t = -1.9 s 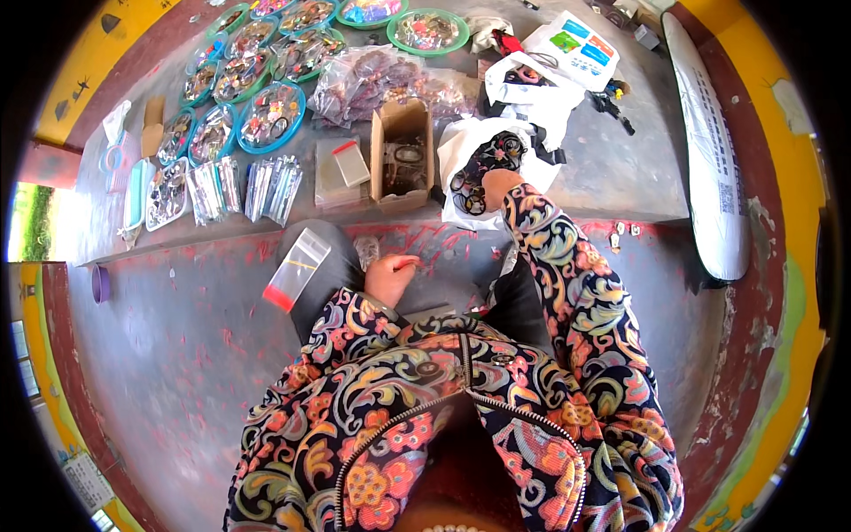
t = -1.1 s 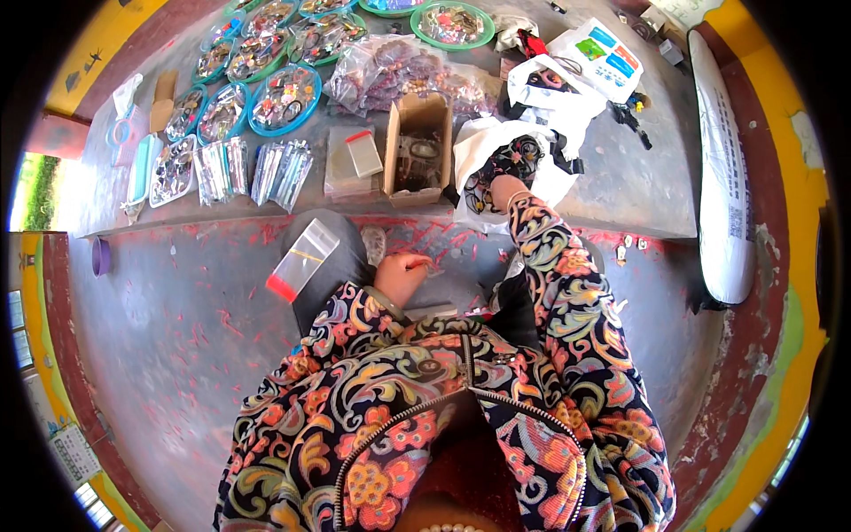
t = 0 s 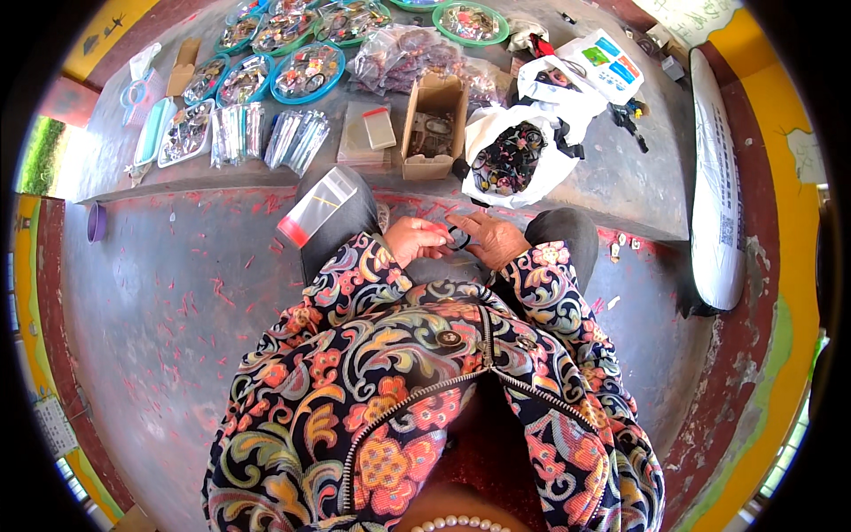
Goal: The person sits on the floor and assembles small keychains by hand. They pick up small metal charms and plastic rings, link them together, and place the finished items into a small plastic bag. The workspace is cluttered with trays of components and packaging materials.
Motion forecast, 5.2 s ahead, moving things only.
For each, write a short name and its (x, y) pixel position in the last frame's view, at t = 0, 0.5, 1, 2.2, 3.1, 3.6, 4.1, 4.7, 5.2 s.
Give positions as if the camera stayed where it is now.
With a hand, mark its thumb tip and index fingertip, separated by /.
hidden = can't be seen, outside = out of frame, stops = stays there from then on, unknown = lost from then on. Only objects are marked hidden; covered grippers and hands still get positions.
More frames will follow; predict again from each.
black elastic hair tie: (457, 238) (460, 234) (461, 231) (459, 220) (468, 224) (473, 211) (449, 227) stops
left hand: (440, 237)/(450, 240) (436, 231)/(445, 232) (435, 228)/(445, 230) (432, 221)/(444, 223) (435, 230)/(446, 230) (433, 227)/(441, 226) (436, 236)/(433, 237) stops
right hand: (473, 251)/(454, 217) (464, 255)/(453, 213) (464, 247)/(456, 214) (466, 234)/(454, 208) (470, 225)/(463, 217) (479, 213)/(477, 208) (456, 227)/(449, 224) (454, 237)/(451, 235) (455, 228)/(453, 220)

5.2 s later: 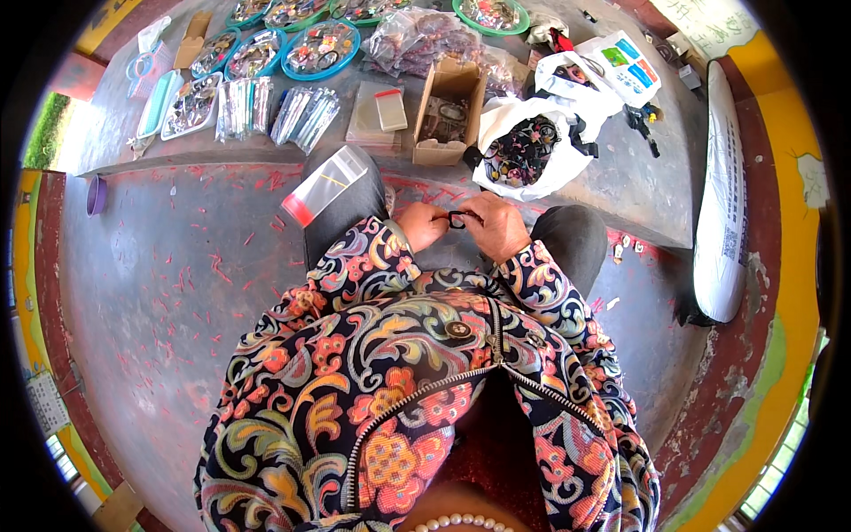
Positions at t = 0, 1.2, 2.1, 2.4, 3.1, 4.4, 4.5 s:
left hand: (446, 223)/(447, 225) (444, 210)/(458, 210) (443, 206)/(459, 208) (442, 204)/(458, 206) (450, 211)/(461, 209) (446, 198)/(458, 199) (446, 199)/(458, 200)

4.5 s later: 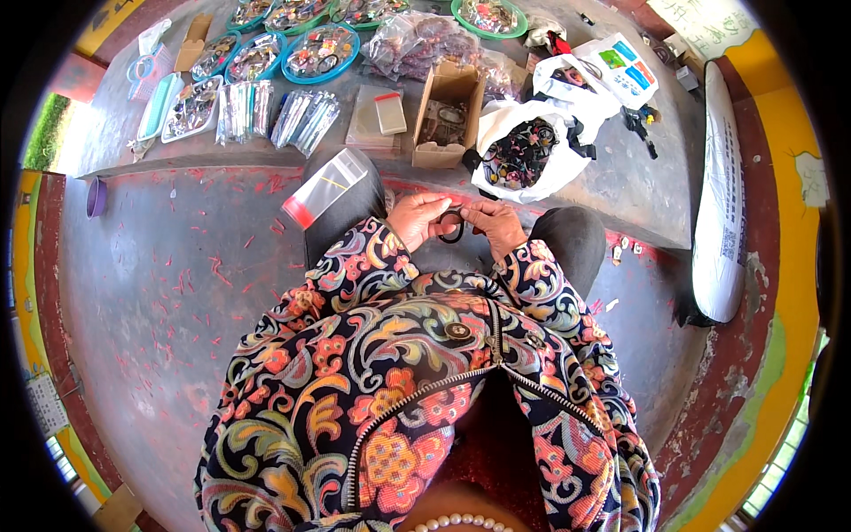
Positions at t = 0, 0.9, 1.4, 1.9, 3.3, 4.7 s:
black elastic hair tie: (451, 227) (469, 206) (463, 216) (453, 224) (452, 227) (445, 231)
small clear plastic bag: (451, 223) (471, 202) (465, 209) (453, 221) (452, 227) (446, 234)
left hand: (443, 200)/(456, 201) (451, 214)/(452, 217) (447, 203)/(453, 202) (443, 201)/(450, 200) (444, 203)/(450, 202) (452, 218)/(458, 217)
right hand: (464, 212)/(462, 213) (494, 196)/(490, 197) (483, 200)/(478, 203) (470, 207)/(467, 209) (466, 209)/(464, 214) (462, 216)/(459, 214)

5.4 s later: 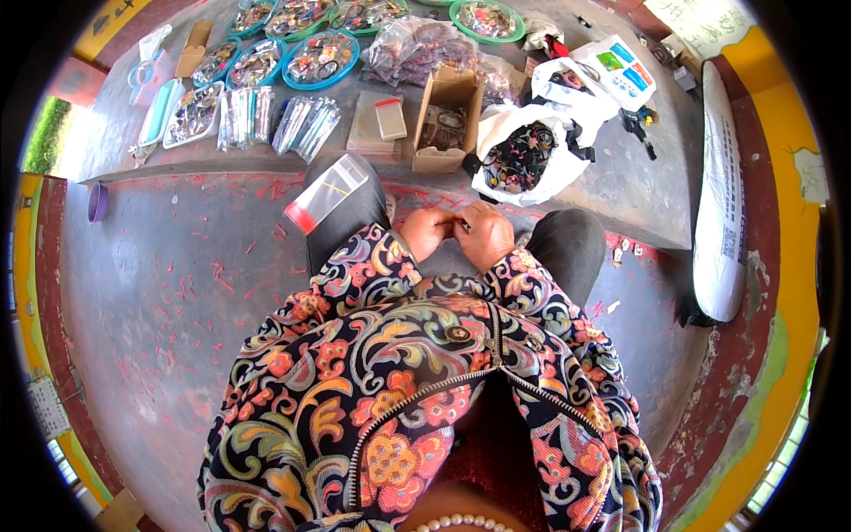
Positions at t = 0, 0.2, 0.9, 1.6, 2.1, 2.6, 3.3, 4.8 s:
left hand: (454, 229)/(459, 220) (453, 231)/(459, 220) (455, 232)/(461, 222) (450, 222)/(455, 214) (450, 221)/(455, 214) (451, 225)/(458, 213) (452, 227)/(457, 218) (443, 208)/(455, 210)
right hand: (461, 223)/(463, 219) (461, 223)/(463, 219) (461, 223)/(463, 220) (460, 220)/(461, 215) (461, 219)/(464, 217) (458, 221)/(461, 213) (461, 222)/(464, 219) (634, 277)/(633, 273)

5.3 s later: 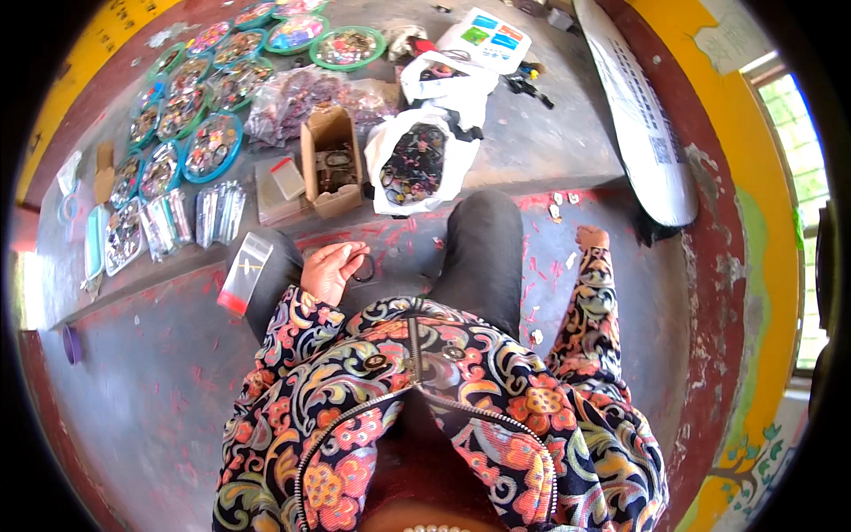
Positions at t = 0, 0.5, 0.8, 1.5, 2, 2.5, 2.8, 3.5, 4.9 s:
black elastic hair tie: (362, 267) (375, 263) (376, 264) (379, 264) (382, 269) (387, 277) (387, 278) (384, 278) (378, 276)
small clear plastic bag: (362, 267) (375, 263) (376, 264) (380, 266) (382, 271) (387, 277) (386, 277) (384, 278) (379, 277)
left hand: (345, 248)/(356, 245) (346, 241)/(361, 235) (349, 242)/(363, 236) (364, 250)/(368, 242) (365, 251)/(372, 247) (364, 253)/(375, 251) (359, 253)/(371, 251) (362, 251)/(372, 251) (375, 255)/(380, 255)
right hand: (578, 221)/(573, 219) (387, 246)/(383, 238) (383, 247)/(382, 237) (386, 243)/(386, 241) (386, 248)/(385, 245) (389, 249)/(382, 238) (391, 250)/(384, 246) (390, 252)/(383, 251) (382, 249)/(386, 255)

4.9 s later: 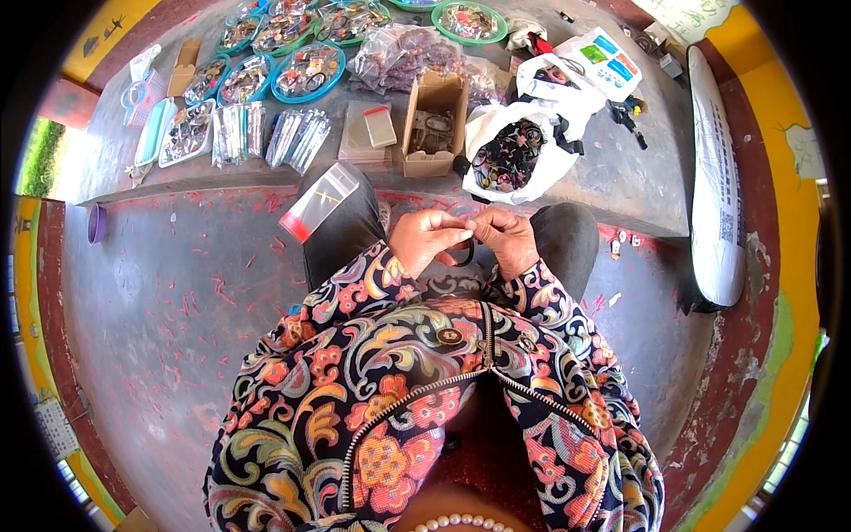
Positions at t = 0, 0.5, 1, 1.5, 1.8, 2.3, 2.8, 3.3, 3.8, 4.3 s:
black elastic hair tie: (459, 250) (460, 249) (463, 246) (460, 235) (449, 222) (460, 187) hidden hidden hidden hidden
small clear plastic bag: (459, 251) (460, 250) (463, 248) (460, 238) (449, 223) (459, 184) hidden hidden hidden hidden
rubber-banded bundle of clear bags with red strip: (319, 202) (319, 202) (319, 202) (319, 202) (319, 202) (319, 202) (319, 202) (317, 203) (326, 194) (418, 177)
left hand: (464, 229)/(466, 230) (457, 225)/(462, 232) (451, 220)/(459, 226) (445, 212)/(449, 219) (429, 203)/(435, 209) (412, 211)/(420, 213) (425, 211)/(432, 215) (437, 223)/(442, 232) (440, 243)/(440, 230) (422, 204)/(423, 192)
right hand: (471, 225)/(474, 232) (471, 227)/(476, 231) (479, 220)/(480, 228) (488, 209)/(483, 223) (466, 233)/(465, 239) (473, 196)/(475, 204) (465, 138)/(457, 138) (369, 178)/(377, 182) (365, 176)/(367, 181) (459, 196)/(464, 190)

